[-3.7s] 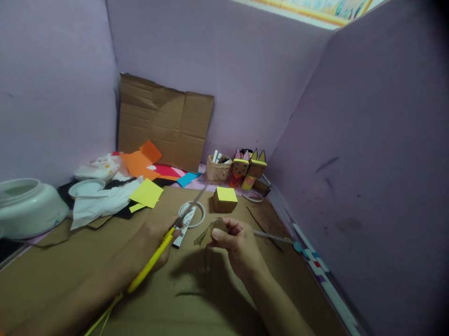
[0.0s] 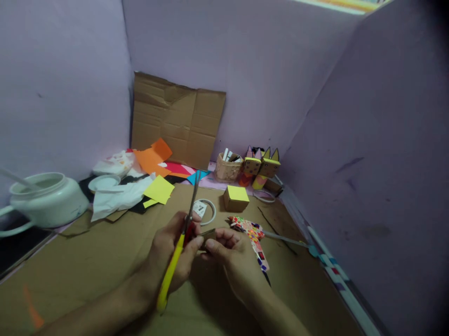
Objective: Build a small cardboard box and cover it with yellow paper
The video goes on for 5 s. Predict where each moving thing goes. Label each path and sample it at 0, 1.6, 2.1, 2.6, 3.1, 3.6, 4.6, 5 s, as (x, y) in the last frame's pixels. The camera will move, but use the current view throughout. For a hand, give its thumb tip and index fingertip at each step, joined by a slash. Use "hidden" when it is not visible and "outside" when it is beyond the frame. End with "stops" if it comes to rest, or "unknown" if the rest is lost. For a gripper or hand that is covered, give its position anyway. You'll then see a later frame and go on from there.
scissors with red and yellow handles: (184, 233) (194, 237) (194, 238) (193, 238) (192, 238) (184, 231) (168, 217) (161, 220)
small brown cardboard piece: (208, 236) (227, 222) (227, 221) (228, 223) (228, 226) (228, 227) (221, 229) (208, 242)
left hand: (199, 235)/(199, 225) (185, 245)/(204, 218) unknown
right hand: (202, 241)/(203, 239) (222, 226)/(223, 224) (222, 225)/(223, 222) (224, 228)/(222, 226) (226, 230)/(221, 230) (225, 228)/(222, 228) (218, 230)/(216, 233) (205, 249)/(199, 247)

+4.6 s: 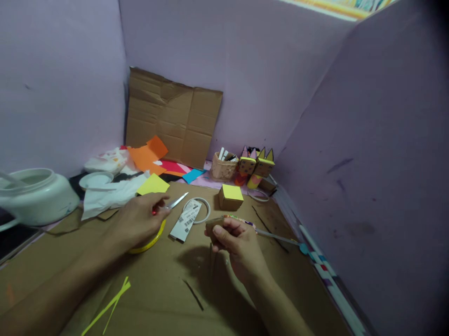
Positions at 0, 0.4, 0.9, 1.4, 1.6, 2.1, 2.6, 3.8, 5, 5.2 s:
small brown cardboard piece: (214, 227) (202, 240) (204, 232) (208, 235) (204, 232) (203, 228) (202, 229) (205, 233) (205, 240) (205, 237)
left hand: (172, 209)/(171, 201) (201, 242)/(200, 242) (196, 227)/(190, 227) (207, 246)/(206, 246) (207, 244)/(201, 247) (205, 241)/(203, 242) (202, 241)/(196, 244) (205, 244)/(208, 253) (202, 240)/(195, 241) (203, 242)/(195, 240)
right hand: (211, 227)/(209, 230) (199, 247)/(192, 245) (203, 241)/(202, 232) (205, 241)/(210, 247) (201, 240)/(205, 242) (204, 237)/(206, 236) (203, 236)/(205, 236) (205, 232)/(210, 236) (208, 230)/(216, 232) (208, 230)/(216, 233)

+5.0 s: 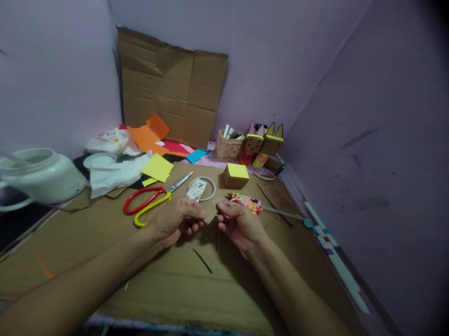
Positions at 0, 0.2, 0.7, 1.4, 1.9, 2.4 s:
small brown cardboard piece: (211, 214) (212, 212) (211, 211) (212, 205) (213, 205) (218, 201)
left hand: (208, 214)/(201, 215) (210, 215)/(202, 214) (211, 215)/(202, 212) (211, 215)/(207, 215) (208, 215)/(204, 216) (158, 207)/(160, 198)
right hand: (214, 205)/(222, 207) (214, 204)/(222, 208) (216, 202)/(223, 209) (217, 203)/(223, 206) (217, 202)/(225, 207) (225, 196)/(230, 200)

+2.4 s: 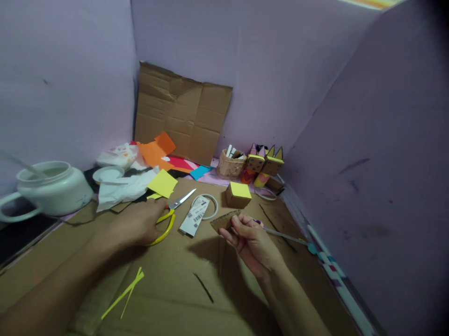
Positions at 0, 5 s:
small brown cardboard piece: (223, 222) (219, 231)
left hand: (161, 224)/(164, 214) (171, 208)/(167, 207)

